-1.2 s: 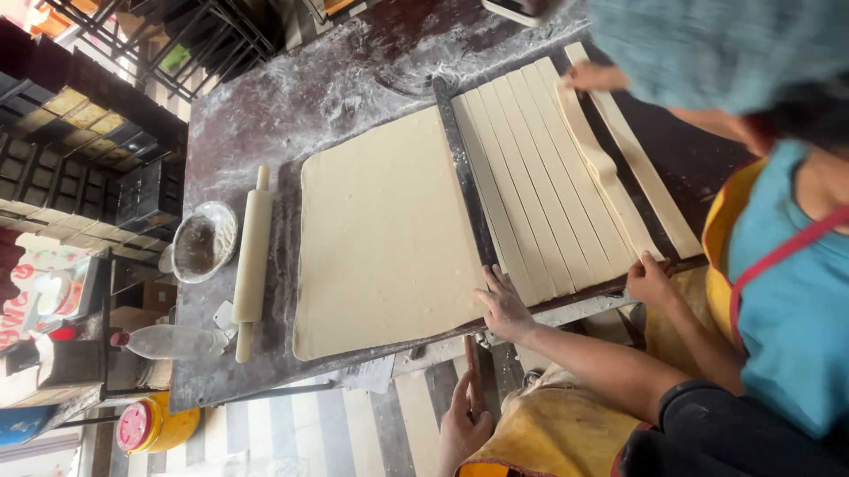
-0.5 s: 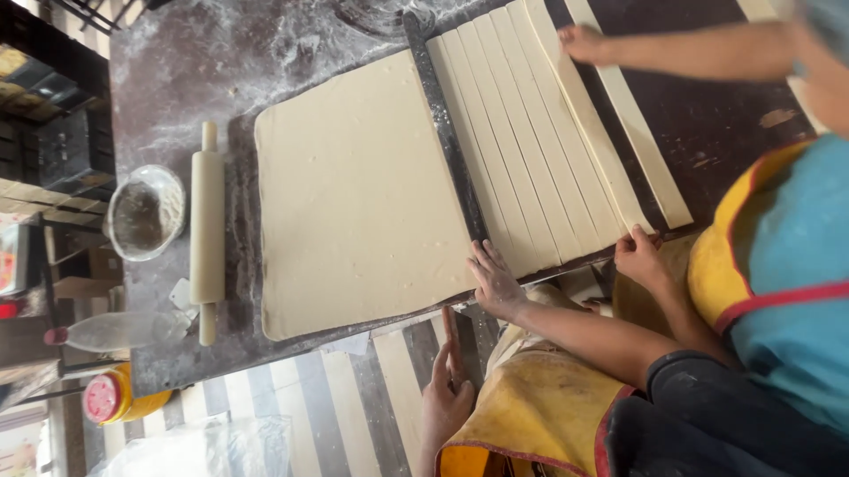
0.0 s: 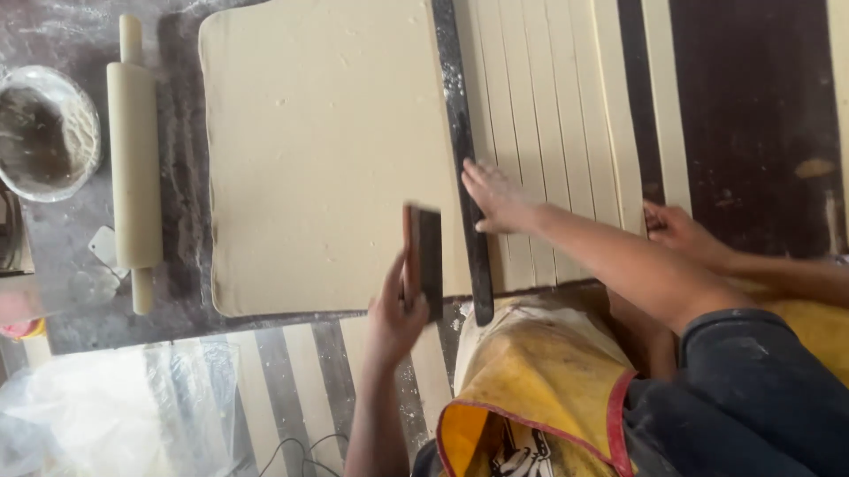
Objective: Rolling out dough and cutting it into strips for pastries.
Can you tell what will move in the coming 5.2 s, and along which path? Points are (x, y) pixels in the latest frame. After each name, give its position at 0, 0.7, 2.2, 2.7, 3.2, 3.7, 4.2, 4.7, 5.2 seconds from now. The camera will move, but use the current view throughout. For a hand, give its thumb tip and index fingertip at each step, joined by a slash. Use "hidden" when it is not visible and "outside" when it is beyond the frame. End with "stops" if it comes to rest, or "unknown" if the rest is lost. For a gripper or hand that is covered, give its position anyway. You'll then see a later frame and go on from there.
dough scraper with wooden handle: (423, 261) outside (417, 392) (413, 398) (410, 362) (380, 27) (414, 125) (412, 402) (403, 405)
long black straightedge: (459, 122) (463, 113) (410, 136) (417, 139) (418, 113) (430, 131) (433, 141) (418, 146) (385, 174)
left hand: (418, 295)/(401, 247) (431, 5)/outside (419, 430)/(406, 386) (415, 438)/(403, 390) (398, 399)/(388, 351) (385, 70)/(366, 18) (420, 151)/(406, 118) (422, 441)/(403, 399) (404, 444)/(390, 397)
right hand: (478, 227)/(464, 170) (483, 210)/(468, 134) (438, 307)/(420, 289) (441, 305)/(425, 285) (442, 305)/(436, 261) (450, 236)/(434, 147) (454, 248)/(435, 158) (449, 266)/(433, 231) (404, 308)/(384, 288)

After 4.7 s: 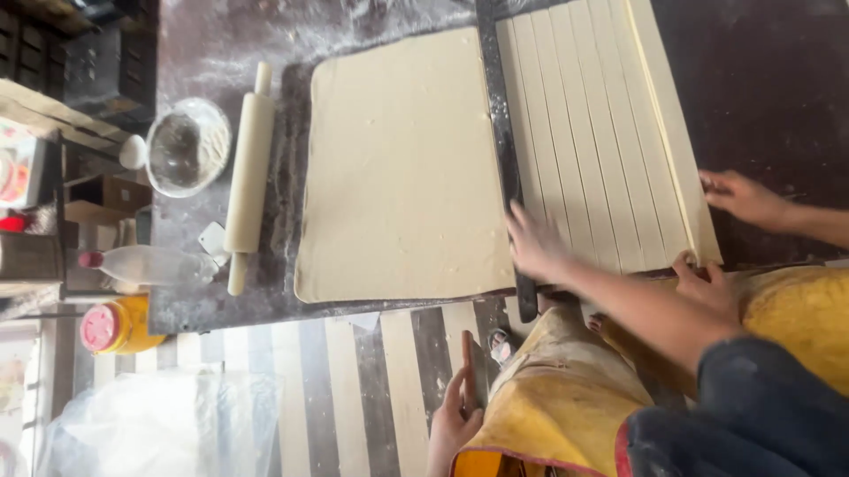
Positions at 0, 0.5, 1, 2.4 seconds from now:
dough scraper with wooden handle: (471, 371) (465, 365) (457, 359) (475, 49)
long black straightedge: (504, 139) (481, 146) (479, 153) (506, 161)
left hand: (478, 411)/(462, 368) (463, 403)/(454, 356) (455, 398)/(447, 351) (478, 70)/(469, 32)
right hand: (518, 245)/(506, 213) (477, 268)/(462, 250) (479, 290)/(466, 274) (519, 237)/(509, 169)

